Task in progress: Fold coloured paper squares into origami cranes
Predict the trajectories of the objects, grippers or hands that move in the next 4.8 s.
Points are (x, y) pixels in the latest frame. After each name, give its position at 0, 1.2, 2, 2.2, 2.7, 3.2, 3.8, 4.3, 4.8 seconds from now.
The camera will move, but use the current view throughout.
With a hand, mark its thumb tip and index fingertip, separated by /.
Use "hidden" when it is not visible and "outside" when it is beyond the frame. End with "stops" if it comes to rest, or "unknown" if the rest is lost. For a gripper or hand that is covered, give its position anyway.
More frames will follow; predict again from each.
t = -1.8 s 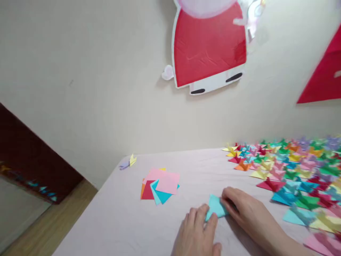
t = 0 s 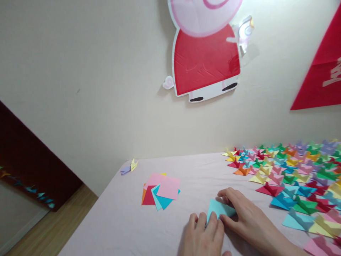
light blue paper square: (218, 210) (222, 208) (221, 208) (220, 209) (219, 212) (220, 214) (229, 218) (223, 210) (223, 210)
left hand: (227, 249)/(221, 221) (232, 243)/(223, 223) (207, 220)/(214, 211) (198, 221)/(208, 209) (209, 226)/(214, 210) (214, 237)/(218, 205) outside/(222, 213) (229, 249)/(219, 212) (232, 249)/(223, 216)
right hand: (227, 214)/(219, 202) (236, 212)/(228, 205) (237, 216)/(227, 204) (237, 216)/(227, 205) (231, 219)/(224, 208) (232, 220)/(225, 220) (246, 224)/(231, 221) (231, 208)/(235, 215) (231, 207)/(229, 210)

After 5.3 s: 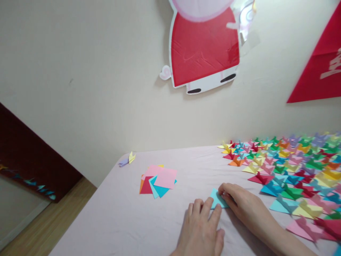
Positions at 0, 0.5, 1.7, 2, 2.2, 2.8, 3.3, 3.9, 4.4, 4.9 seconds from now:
left hand: (226, 235)/(221, 206) (226, 232)/(221, 208) (217, 223)/(217, 210) (212, 201)/(211, 198) (208, 200)/(208, 195) (203, 202)/(209, 196) (190, 202)/(206, 192) (199, 200)/(212, 193) (206, 212)/(209, 215) (216, 231)/(217, 205)
right hand: (225, 194)/(221, 198) (224, 194)/(221, 198) (231, 194)/(224, 189) (222, 201)/(216, 196) (223, 202)/(216, 196) (223, 201)/(216, 196) (221, 201)/(218, 193) (220, 207)/(217, 204) (226, 211)/(220, 214) (217, 197)/(218, 198)

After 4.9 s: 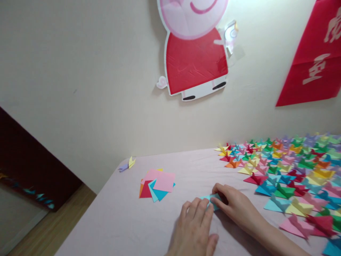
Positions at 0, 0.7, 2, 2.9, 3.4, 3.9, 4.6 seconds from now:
left hand: (214, 232)/(214, 206) (226, 249)/(210, 208) (228, 247)/(211, 210) (223, 247)/(211, 217) (203, 209)/(204, 202) (194, 212)/(203, 202) (202, 208)/(206, 195)
right hand: (214, 198)/(215, 200) (214, 196)/(212, 198) (215, 207)/(208, 200) (228, 204)/(212, 190) (221, 206)/(210, 198) (222, 206)/(211, 199) (225, 208)/(217, 202)

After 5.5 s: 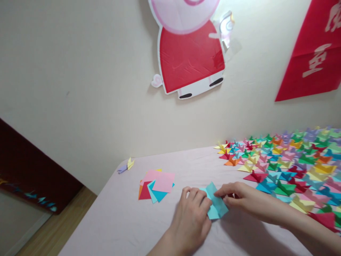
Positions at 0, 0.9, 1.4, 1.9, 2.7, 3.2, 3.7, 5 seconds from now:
light blue paper square: (214, 202) (209, 197) (209, 195) stops
left hand: (207, 214)/(212, 209) (200, 202)/(202, 205) (221, 235)/(211, 201) (222, 235)/(212, 200) (223, 229)/(214, 204) (224, 230)/(213, 205) (224, 230)/(212, 208) (217, 224)/(208, 209)
right hand: (225, 202)/(220, 209) (213, 194)/(218, 199) (214, 189)/(212, 191) (214, 190)/(211, 192) (215, 192)/(211, 191) (215, 199)/(209, 190) (223, 203)/(209, 189) (219, 199)/(209, 189)

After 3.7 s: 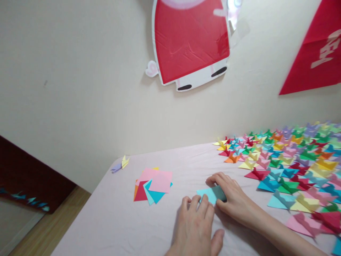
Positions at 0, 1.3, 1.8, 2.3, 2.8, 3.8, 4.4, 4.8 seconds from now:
light blue paper square: (211, 195) (212, 195) (210, 196) (211, 195) (210, 195) (210, 187) (200, 184) (199, 187)
left hand: (225, 232)/(213, 208) (219, 226)/(208, 209) (196, 206)/(198, 195) (202, 202)/(202, 189) (194, 207)/(200, 189) (203, 200)/(204, 189) (194, 180)/(190, 181) (193, 181)/(184, 172)
right hand: (224, 202)/(210, 188) (220, 199)/(210, 188) (220, 199)/(209, 190) (222, 200)/(210, 189) (221, 199)/(210, 189) (210, 181)/(212, 185) (211, 181)/(212, 187) (209, 188)/(205, 183)

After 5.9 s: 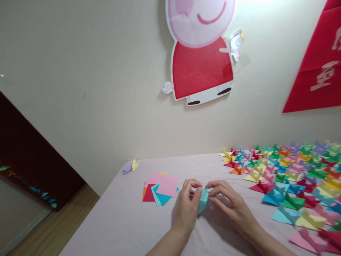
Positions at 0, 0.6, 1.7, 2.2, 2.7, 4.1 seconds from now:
light blue paper square: (203, 199) (205, 197) (207, 186) (212, 191) (212, 191) (208, 196)
left hand: (202, 188)/(202, 188) (203, 193)/(204, 195) (207, 194)/(207, 201) (204, 195)/(207, 201) (204, 195)/(208, 199) (211, 203)/(208, 200)
right hand: (211, 197)/(210, 200) (212, 193)/(212, 190) (215, 194)/(216, 200) (216, 193)/(211, 188) (212, 196)/(209, 193) (211, 193)/(213, 197)

